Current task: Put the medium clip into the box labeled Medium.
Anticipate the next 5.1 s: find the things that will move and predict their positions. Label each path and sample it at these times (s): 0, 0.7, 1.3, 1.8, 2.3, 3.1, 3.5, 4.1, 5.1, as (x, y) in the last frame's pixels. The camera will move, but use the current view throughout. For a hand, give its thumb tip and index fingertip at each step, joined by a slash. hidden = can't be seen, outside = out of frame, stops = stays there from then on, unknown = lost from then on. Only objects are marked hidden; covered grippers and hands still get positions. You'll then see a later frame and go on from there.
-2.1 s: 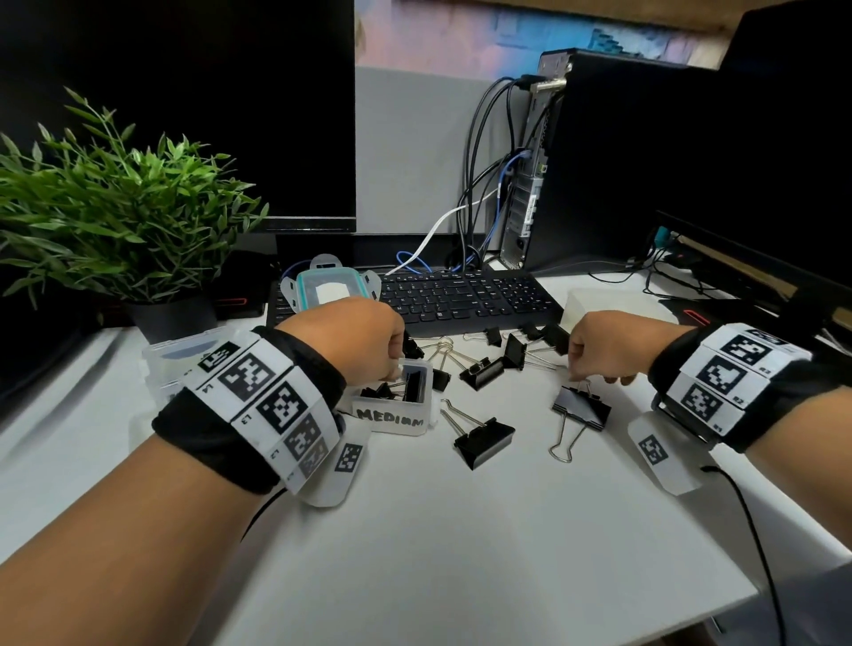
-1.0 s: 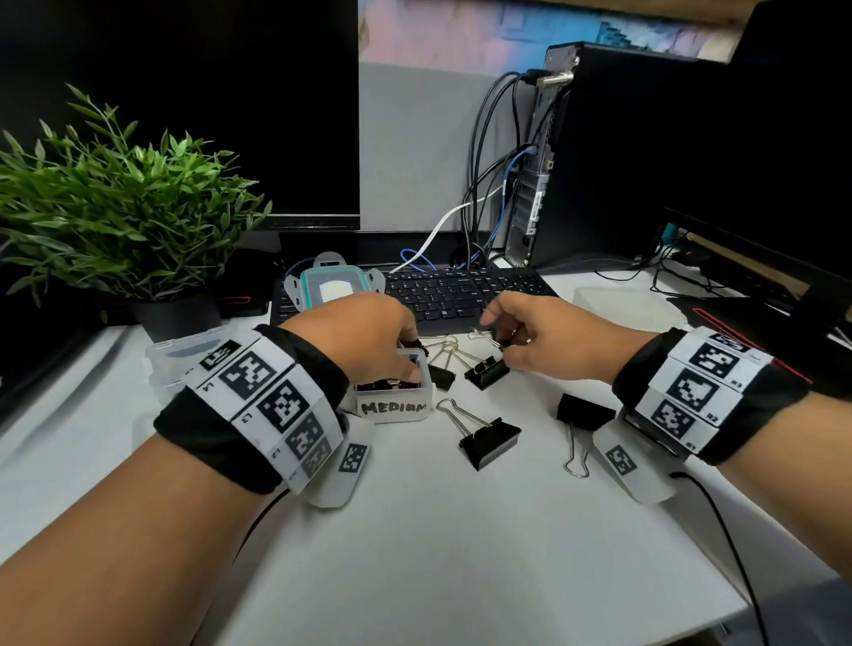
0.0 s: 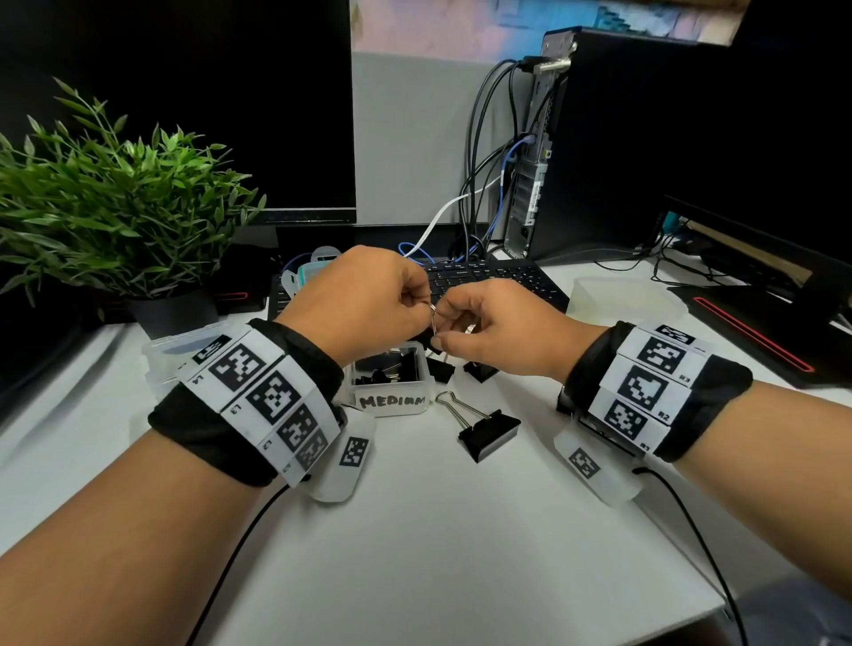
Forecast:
medium black binder clip: (434, 324) (423, 306) (385, 368) (388, 364) (381, 372) hidden hidden hidden hidden
medium black binder clip: (497, 327) (497, 327) (497, 327) (497, 327) (496, 324) (459, 308) (395, 346) (389, 356) (387, 361)
large black binder clip: (581, 403) (581, 403) (581, 403) (581, 403) (581, 403) (548, 415) (522, 438) (521, 442) (503, 449)
large black binder clip: (489, 436) (489, 436) (489, 436) (489, 436) (489, 436) (489, 436) (470, 436) (465, 437) (449, 436)
left hand: (423, 302)/(421, 315) (436, 320)/(433, 299) (371, 341)/(395, 348) (367, 344)/(391, 352) (376, 346)/(394, 357) (373, 355)/(381, 357) (355, 328)/(372, 337) (364, 359)/(365, 354) (369, 337)/(383, 343)
right hand: (429, 340)/(430, 334) (435, 310)/(446, 311) (515, 340)/(517, 339) (557, 325)/(549, 332) (497, 329)/(492, 321) (452, 313)/(449, 311) (407, 349)/(387, 338) (405, 364)/(393, 359) (403, 369)/(398, 368)

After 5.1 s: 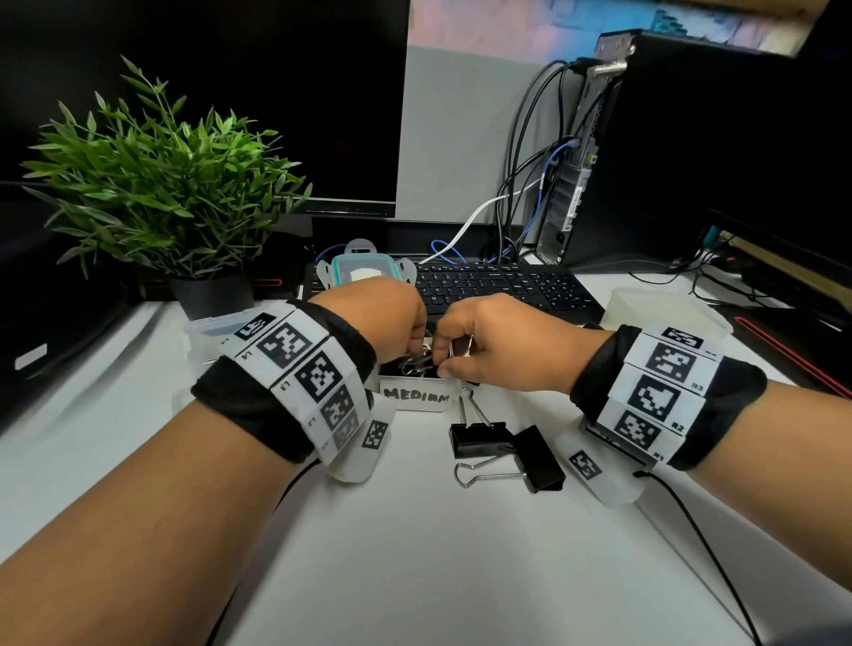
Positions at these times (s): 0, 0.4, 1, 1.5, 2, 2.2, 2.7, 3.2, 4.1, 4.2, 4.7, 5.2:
small plastic box labeled MEDIUM in bold capitals: (415, 384) (415, 384) (428, 382) (438, 384) (439, 381) (439, 381) (438, 389) (440, 390) (440, 378) stops
medium black binder clip: hidden hidden hidden hidden (562, 333) (562, 333) (568, 334) (557, 350) (474, 314) (471, 310) (440, 315) (435, 358)
large black binder clip: (567, 360) (567, 360) (567, 360) (567, 360) (567, 360) (567, 360) (567, 360) (597, 391) (592, 388) (592, 388) (592, 388) hidden
left hand: (406, 333)/(418, 340) (405, 323)/(419, 332) (407, 342)/(416, 348) (412, 365)/(424, 358) (415, 349)/(427, 346) (417, 348)/(430, 343) (449, 387)/(425, 342) (444, 406)/(443, 347) (468, 318)/(465, 311) (470, 314)/(462, 312) (446, 284)/(450, 301) (431, 342)/(436, 343)
right hand: (439, 368)/(434, 367) (427, 370)/(430, 364) (449, 366)/(432, 368) (456, 367)/(440, 363) (532, 318)/(516, 313) (590, 329)/(571, 323) (568, 338)/(549, 337) (555, 366)/(545, 363) (479, 312)/(486, 303) (473, 303)/(484, 297) (463, 305)/(468, 296) (451, 355)/(441, 349)

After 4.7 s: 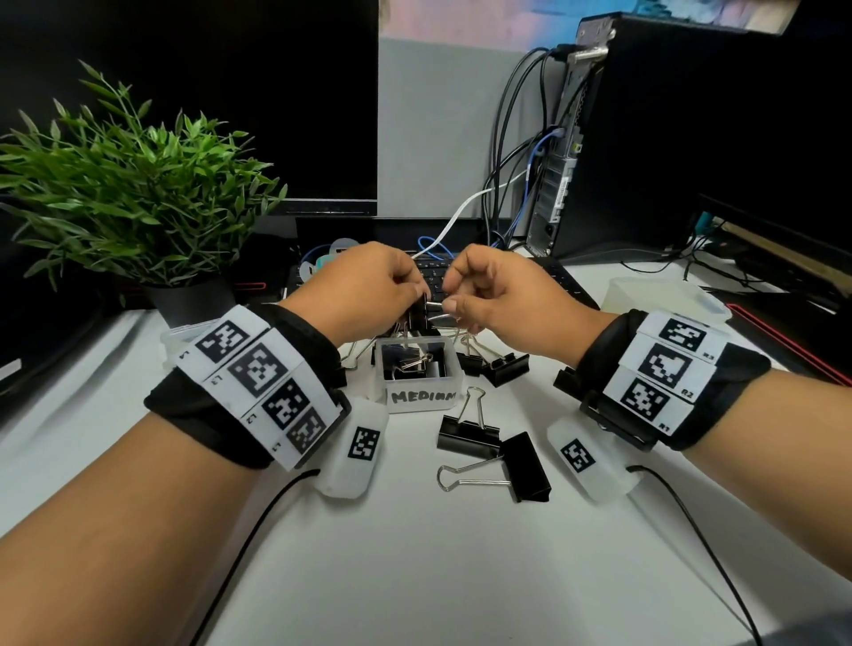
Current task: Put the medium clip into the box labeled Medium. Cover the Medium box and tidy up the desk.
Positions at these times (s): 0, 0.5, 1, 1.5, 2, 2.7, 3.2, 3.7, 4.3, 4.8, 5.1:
small plastic box labeled MEDIUM in bold capitals: (421, 377) (421, 377) (420, 383) (428, 385) (428, 385) (421, 379) (387, 396) (352, 414) (348, 413) (401, 385) (402, 387)
medium black binder clip: (419, 314) (417, 359) (412, 358) (415, 363) (418, 366) (421, 365) hidden hidden hidden hidden hidden
large black binder clip: (506, 369) (506, 369) (506, 369) (506, 369) (506, 369) (506, 369) (506, 369) (453, 364) (486, 376) (524, 390) (524, 390)
left hand: (425, 283)/(430, 300) (413, 342)/(418, 343) (407, 347)/(404, 341) (402, 361)/(409, 347) (398, 340)/(412, 350) (336, 321)/(346, 310) (382, 414)/(367, 359) (346, 434)/(313, 395) (344, 430)/(308, 393) (354, 331)/(357, 301) (202, 357)/(229, 342)
right hand: (444, 304)/(447, 295) (433, 355)/(424, 349) (428, 358)/(424, 363) (426, 369)/(420, 363) (436, 367)/(417, 363) (434, 410)/(417, 335) (438, 408)/(426, 330) (458, 352)/(413, 342) (455, 359)/(459, 354) (425, 305)/(410, 314) (361, 388)/(362, 352)

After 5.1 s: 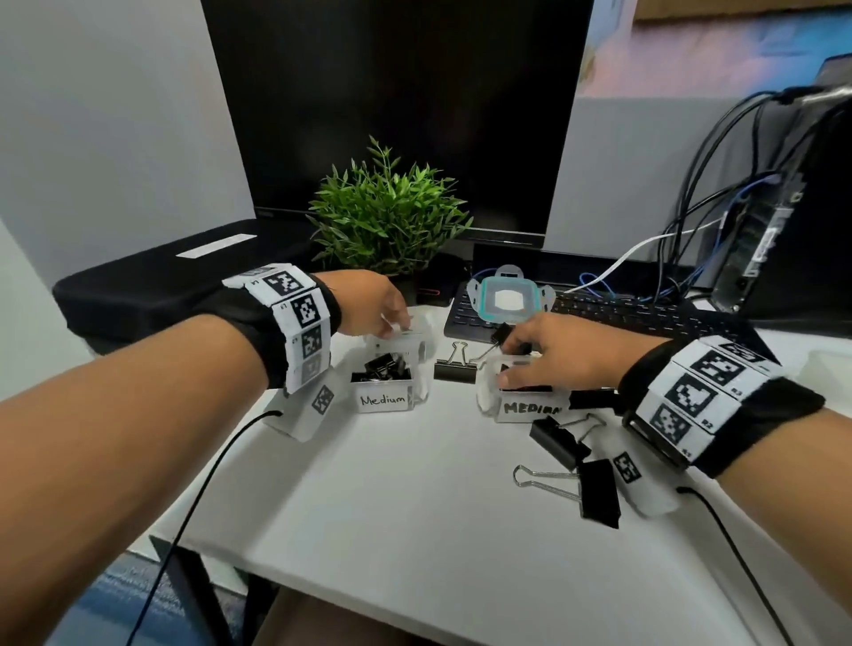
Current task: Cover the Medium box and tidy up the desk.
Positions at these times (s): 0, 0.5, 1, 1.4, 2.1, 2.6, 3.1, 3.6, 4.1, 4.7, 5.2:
small plastic box labeled MEDIUM in bold capitals: (527, 393) (478, 398) (464, 406) (471, 406) (445, 364) (435, 369) (430, 359) (451, 373) (435, 361) (408, 358) (414, 368)
small plastic box labeled Medium in thin letters: (383, 385) (383, 385) (383, 385) (385, 382) (429, 411) (431, 413) (430, 403) (432, 403) (422, 396) (389, 395) (399, 404)
large black binder clip: hidden hidden hidden hidden hidden hidden hidden (728, 453) (710, 456) (677, 456) (658, 459)
left hand: (390, 328)/(407, 323) (384, 330)/(397, 307) (396, 333)/(408, 313) (370, 369)/(360, 354) (412, 320)/(412, 354) (442, 344)/(424, 355) (463, 318)/(468, 294) (457, 387)/(479, 344) (450, 385)/(474, 330) (416, 383)/(436, 334) (430, 392)/(446, 341)
right hand: (492, 379)/(500, 355) (488, 412)/(470, 361) (483, 422)/(458, 375) (477, 413)/(464, 366) (443, 370)/(450, 322) (428, 375)/(436, 318) (441, 371)/(451, 316) (730, 405)/(696, 381) (717, 445)/(693, 427) (703, 428)/(696, 420) (693, 406)/(650, 402)

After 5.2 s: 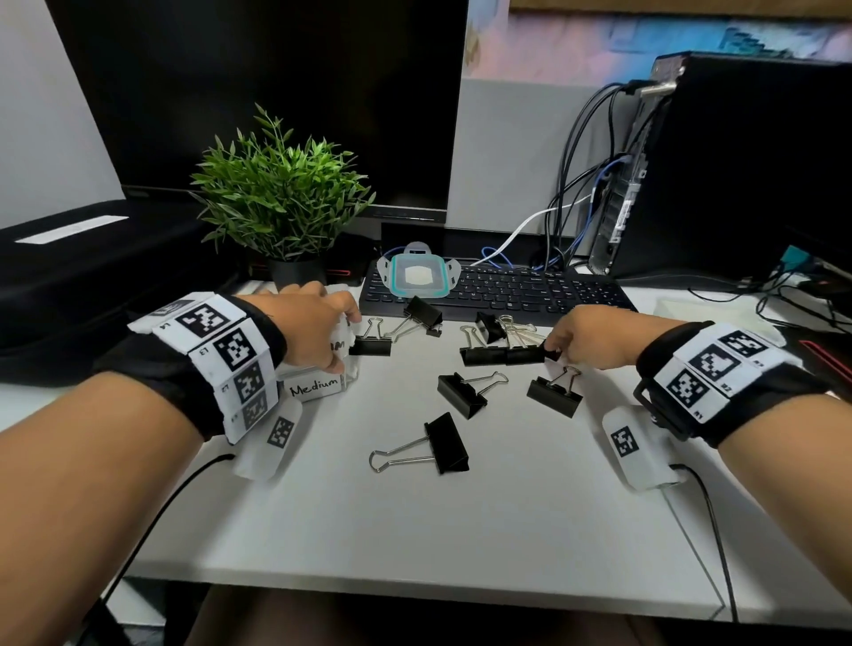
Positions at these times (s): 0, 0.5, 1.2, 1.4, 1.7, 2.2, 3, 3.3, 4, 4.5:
small plastic box labeled MEDIUM in bold capitals: (328, 346) (378, 350) (385, 350) (385, 350) (385, 338) (365, 342) (383, 339) stops
small plastic box labeled Medium in thin letters: (315, 384) (362, 389) (368, 388) (367, 389) (369, 386) (364, 384) (380, 376) (379, 377) (386, 381) (388, 383)
left hand: (346, 367)/(358, 316) (393, 374)/(408, 319) (399, 372)/(414, 318) (400, 372)/(415, 314) (414, 363)/(420, 263) (355, 340)/(364, 318) (387, 340)/(392, 289) (392, 337)/(388, 301) (374, 387)/(372, 284) (404, 371)/(381, 289)
right hand: (576, 351)/(544, 353) (610, 317)/(579, 316) (527, 339)/(480, 328) (545, 330)/(483, 322) (510, 320)/(474, 311) (427, 326)/(373, 300) (424, 331)/(389, 316) (422, 350)/(384, 313) (405, 354)/(393, 314) (408, 324)/(401, 324)

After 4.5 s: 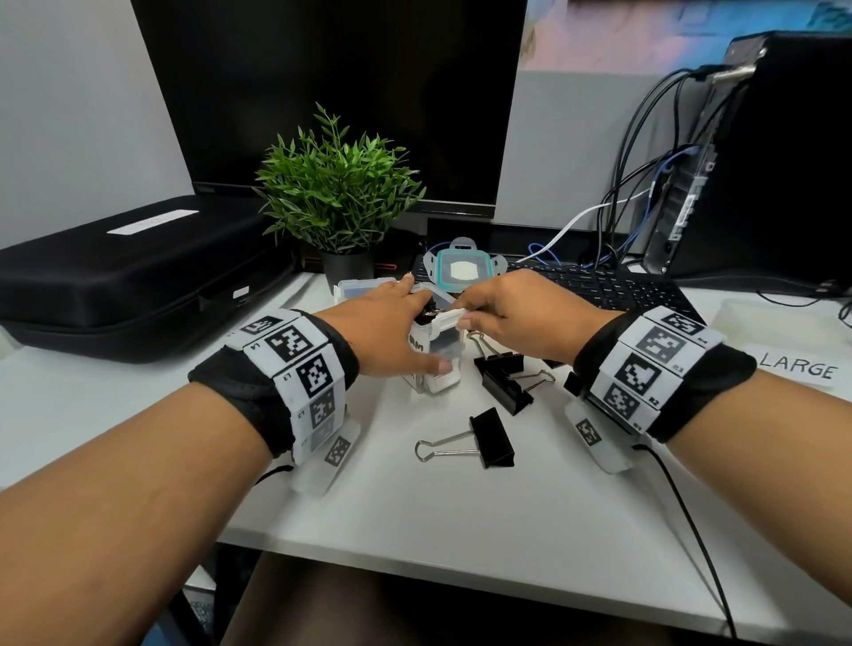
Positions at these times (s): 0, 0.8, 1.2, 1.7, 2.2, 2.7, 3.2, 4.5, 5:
small plastic box labeled MEDIUM in bold capitals: (435, 332) (436, 330) (432, 330) (428, 329) (421, 320) (423, 318) (424, 324) (446, 325) (442, 327)
small plastic box labeled Medium in thin letters: (434, 376) (431, 374) (427, 372) (423, 371) (413, 364) (410, 364) (414, 368) (443, 370) (437, 366)
left hand: (451, 364)/(429, 283) (442, 334)/(434, 291) (437, 331)/(439, 301) (428, 329)/(432, 302) (422, 321)/(422, 294) (427, 328)/(430, 297) (427, 356)/(423, 286) (392, 300)/(438, 291) (391, 324)/(428, 285)
right hand: (456, 318)/(448, 318) (451, 393)/(449, 330) (443, 391)/(447, 324) (427, 382)/(452, 321) (427, 367)/(465, 369) (432, 356)/(473, 341) (434, 338)/(428, 291) (470, 320)/(427, 277) (460, 366)/(424, 275)

